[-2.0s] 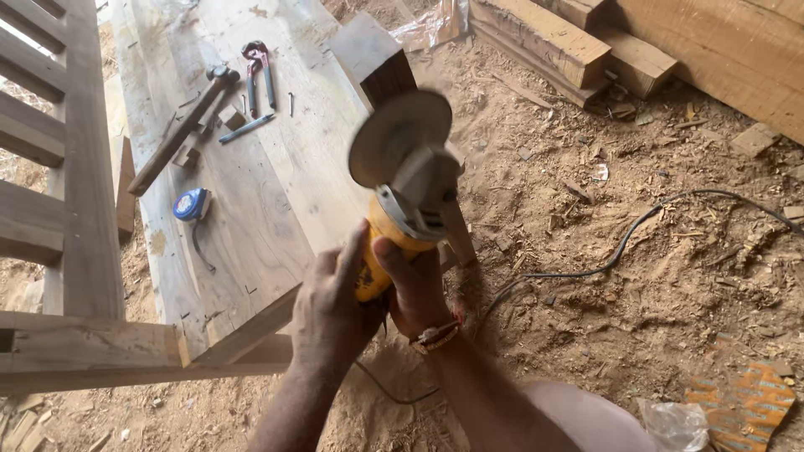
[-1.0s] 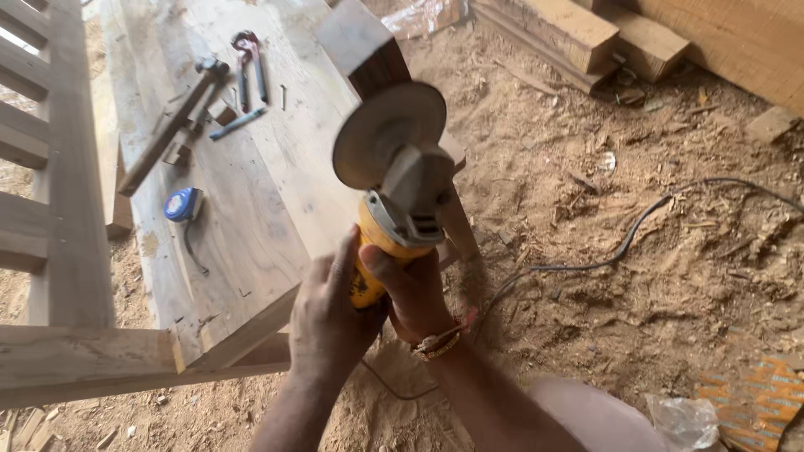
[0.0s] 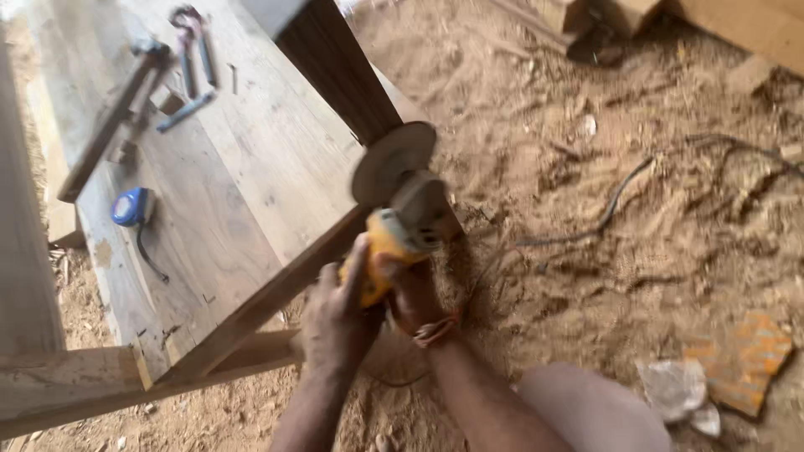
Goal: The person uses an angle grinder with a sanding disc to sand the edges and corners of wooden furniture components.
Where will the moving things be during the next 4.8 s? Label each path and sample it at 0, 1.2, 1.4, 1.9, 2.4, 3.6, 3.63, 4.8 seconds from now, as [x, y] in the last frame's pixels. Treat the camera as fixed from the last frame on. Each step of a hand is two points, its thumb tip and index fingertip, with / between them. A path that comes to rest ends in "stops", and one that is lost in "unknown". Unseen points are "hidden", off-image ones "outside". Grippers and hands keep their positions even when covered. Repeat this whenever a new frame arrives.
yellow angle grinder with sanding disc: [394, 226] [385, 252] [385, 237] [394, 243] [401, 230] [401, 225] [406, 224] [521, 230]
left hand: [383, 298]/[359, 250] [371, 307]/[353, 259] [370, 302]/[347, 254] [363, 304]/[351, 255] [372, 300]/[360, 248] [383, 294]/[361, 232] [386, 291]/[365, 231] [333, 227]/[314, 197]
right hand: [380, 272]/[386, 236] [364, 282]/[369, 243] [369, 274]/[370, 238] [372, 276]/[370, 244] [379, 268]/[379, 236] [374, 255]/[383, 221] [378, 255]/[387, 221] [524, 214]/[502, 208]

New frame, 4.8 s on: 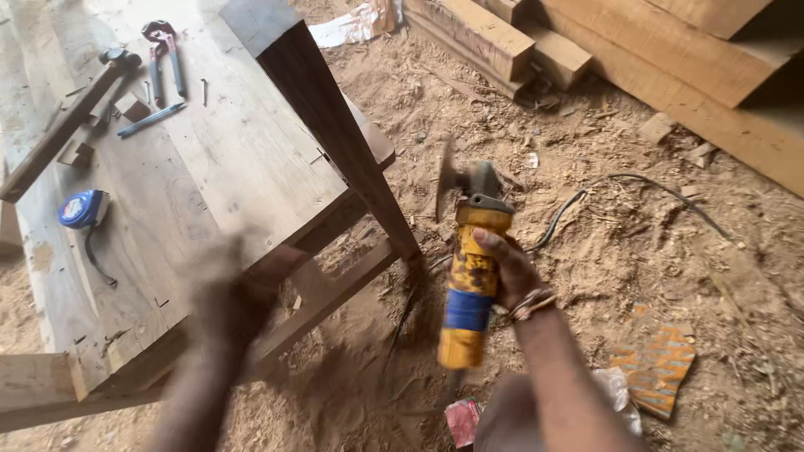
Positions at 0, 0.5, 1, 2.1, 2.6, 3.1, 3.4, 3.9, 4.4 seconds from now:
yellow angle grinder with sanding disc: [476, 249] [495, 198] [496, 211] [424, 272] [332, 306] [303, 329] [322, 316] [247, 386] [259, 422]
left hand: [294, 245]/[275, 215] [247, 251]/[217, 229] [250, 249]/[219, 227] [421, 374]/[376, 294] [305, 345]/[304, 299] [289, 374]/[277, 331] [292, 347]/[291, 317] [252, 424]/[216, 401] outside/[238, 442]
right hand: [478, 233]/[459, 228] [481, 170]/[467, 186] [478, 177]/[465, 200] [426, 258]/[412, 260] [321, 308]/[319, 296] [283, 344]/[296, 316] [307, 324]/[314, 300] [220, 422]/[234, 382] outside/[244, 426]

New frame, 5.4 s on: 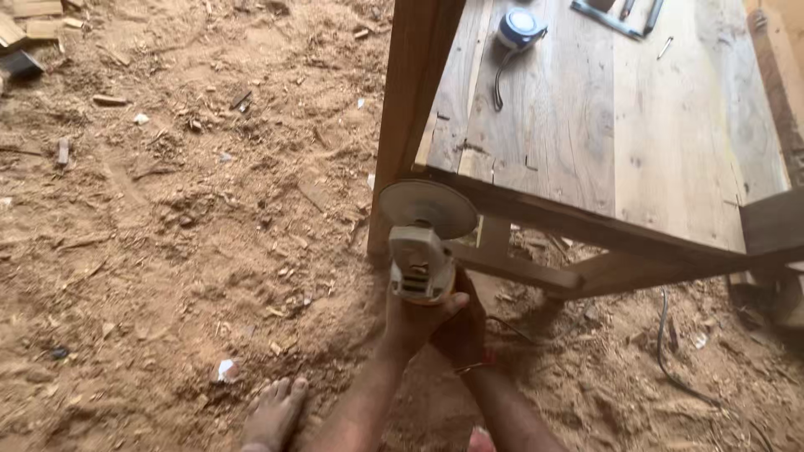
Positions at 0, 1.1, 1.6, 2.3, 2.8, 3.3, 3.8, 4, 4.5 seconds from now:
yellow angle grinder with sanding disc: [421, 265] [438, 230] [445, 250] [489, 258] [429, 243] [449, 247] [441, 239] [454, 255] [448, 255]
left hand: [467, 297]/[444, 256] [476, 273]/[455, 237] [482, 277]/[459, 239] [528, 293]/[487, 242] [477, 279]/[456, 240] [496, 284]/[468, 242] [488, 275]/[472, 240] [493, 279]/[470, 240] [490, 284]/[471, 251]
right hand: [417, 297]/[446, 256] [428, 267]/[457, 231] [436, 279]/[466, 241] [462, 284]/[488, 253] [435, 269]/[460, 239] [450, 276]/[474, 249] [448, 272]/[473, 242] [441, 274]/[467, 243] [442, 278]/[471, 247]

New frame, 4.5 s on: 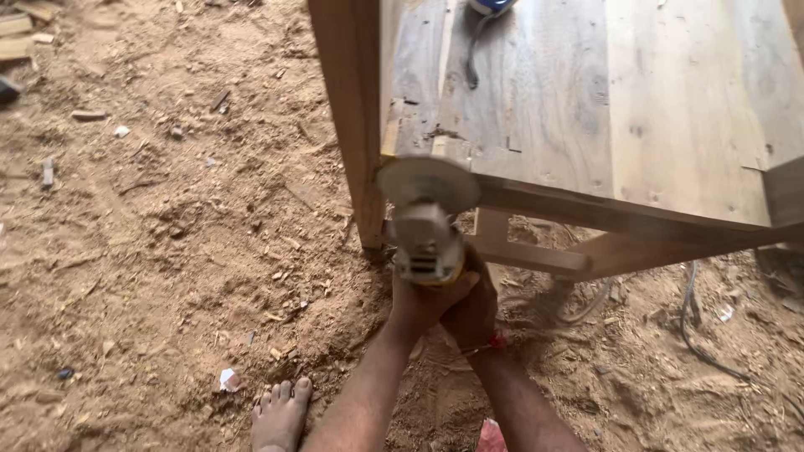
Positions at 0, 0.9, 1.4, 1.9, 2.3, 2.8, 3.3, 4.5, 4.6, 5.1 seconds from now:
yellow angle grinder with sanding disc: [426, 247] [529, 258] [478, 247] [485, 247] [599, 274] [626, 277] [530, 248] [605, 275] [587, 269] [495, 250]
left hand: [471, 276]/[450, 242] [577, 299]/[529, 239] [523, 285]/[497, 241] [529, 283]/[498, 229] [631, 316]/[596, 250] [635, 315]/[616, 247] [561, 289]/[526, 216] [629, 315]/[619, 249] [608, 315]/[593, 244] [529, 298]/[501, 236]
right hand: [422, 272]/[450, 237] [505, 286]/[536, 256] [466, 274]/[488, 245] [469, 267]/[501, 237] [579, 286]/[563, 256] [585, 289]/[550, 262] [509, 260]/[486, 239] [582, 291]/[555, 252] [573, 290]/[545, 250] [495, 271]/[480, 241]

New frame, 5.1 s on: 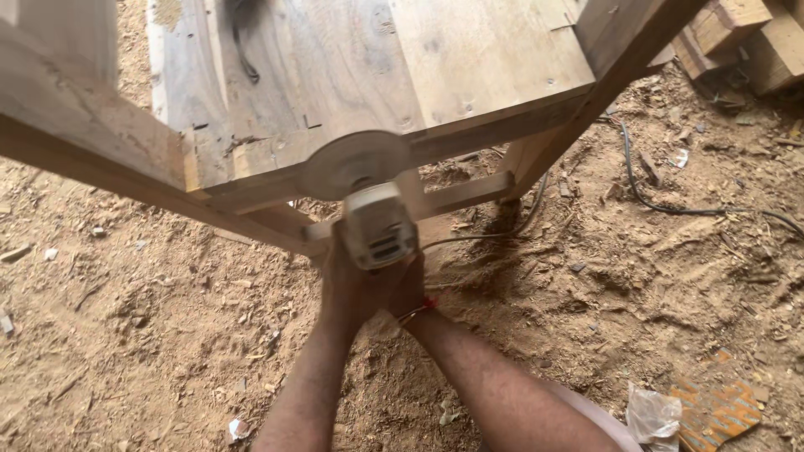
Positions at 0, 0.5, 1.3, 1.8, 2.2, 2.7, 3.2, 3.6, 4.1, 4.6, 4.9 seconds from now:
yellow angle grinder with sanding disc: [376, 226] [441, 202] [382, 221] [494, 189] [525, 179] [499, 197] [398, 231] [442, 211] [496, 207] [336, 245] [300, 258]
left hand: [414, 259]/[363, 213] [465, 244]/[420, 189] [440, 252]/[388, 201] [514, 226]/[481, 180] [534, 220]/[502, 176] [514, 231]/[480, 176] [436, 260]/[379, 216] [473, 242]/[439, 189] [507, 242]/[463, 183] [380, 264]/[331, 230] [356, 271]/[316, 238]
right hand: [391, 243]/[376, 219] [458, 213]/[422, 197] [411, 232]/[402, 202] [484, 209]/[449, 192] [508, 202]/[472, 182] [492, 219]/[454, 201] [413, 236]/[397, 214] [421, 226]/[427, 202] [476, 229]/[459, 208] [334, 272]/[341, 229] [308, 289]/[310, 240]

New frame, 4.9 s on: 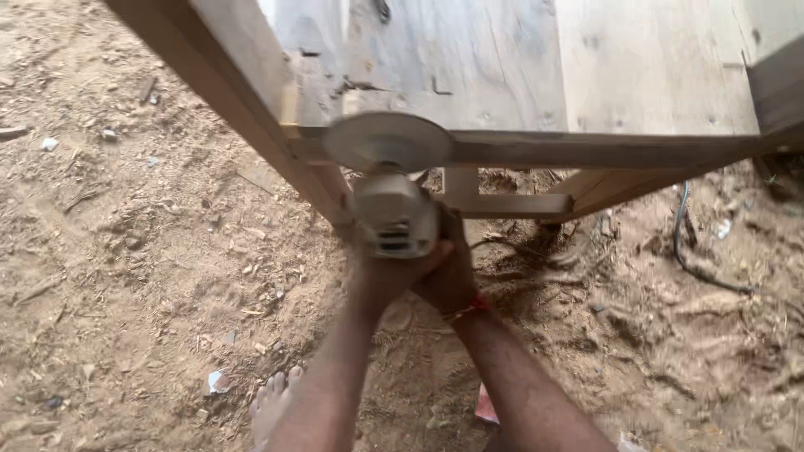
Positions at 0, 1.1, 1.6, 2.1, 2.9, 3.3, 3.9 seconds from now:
yellow angle grinder with sanding disc: [393, 216] [419, 226] [356, 210] [342, 211] [323, 189] [226, 113] hidden
left hand: [448, 251]/[413, 202] [449, 267]/[414, 206] [406, 243]/[387, 205] [392, 240]/[368, 197] [379, 220]/[355, 178] [320, 174]/[303, 122] unknown
right hand: [388, 250]/[413, 202] [396, 266]/[416, 231] [367, 249]/[373, 213] [362, 253]/[367, 205] [360, 235]/[363, 177] [286, 201]/[255, 76] unknown

